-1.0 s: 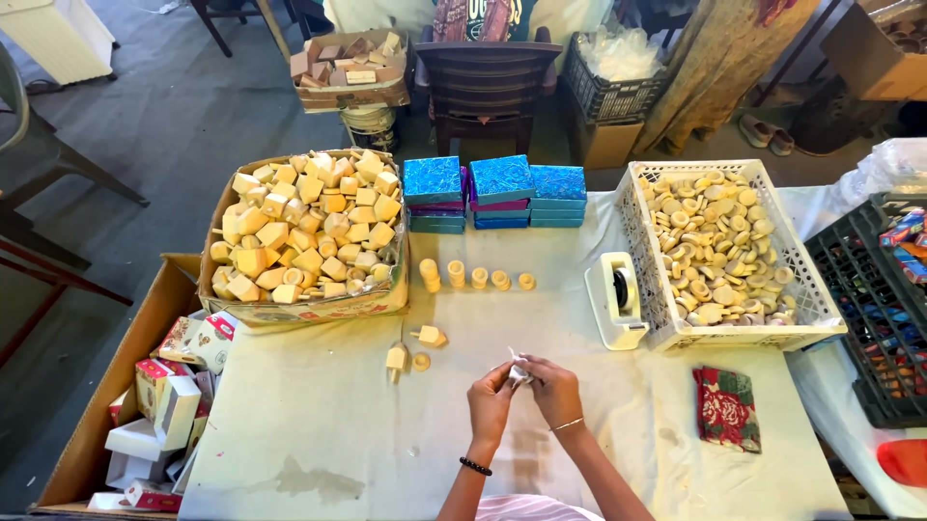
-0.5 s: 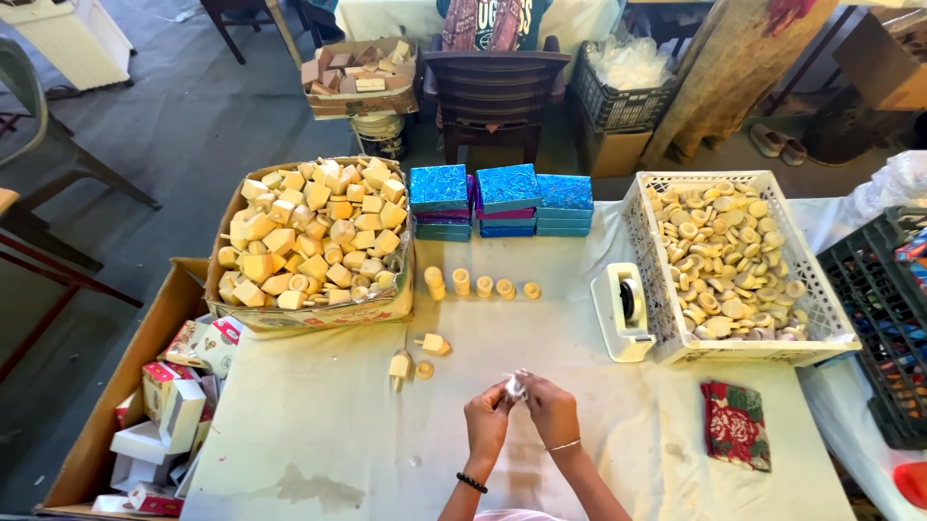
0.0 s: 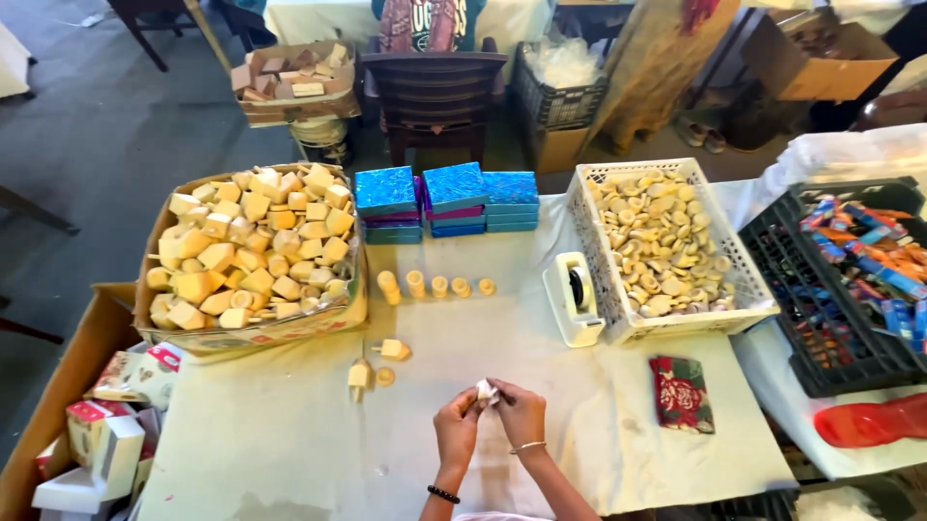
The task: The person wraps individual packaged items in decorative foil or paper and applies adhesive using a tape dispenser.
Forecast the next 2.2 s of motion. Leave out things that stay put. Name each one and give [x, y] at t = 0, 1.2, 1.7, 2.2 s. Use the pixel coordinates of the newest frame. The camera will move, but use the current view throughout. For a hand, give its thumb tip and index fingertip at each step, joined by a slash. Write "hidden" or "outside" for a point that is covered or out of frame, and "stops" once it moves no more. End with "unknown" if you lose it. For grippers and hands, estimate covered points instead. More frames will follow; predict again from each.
small wooden piece in white wrapping: [487, 392] [508, 392] [503, 392] [500, 380]
left hand: [485, 402]/[483, 387] [502, 401]/[500, 389] [501, 399]/[503, 388] [496, 387]/[495, 378]
right hand: [496, 396]/[489, 384] [518, 399]/[515, 385] [519, 393]/[514, 384] [516, 385]/[507, 368]

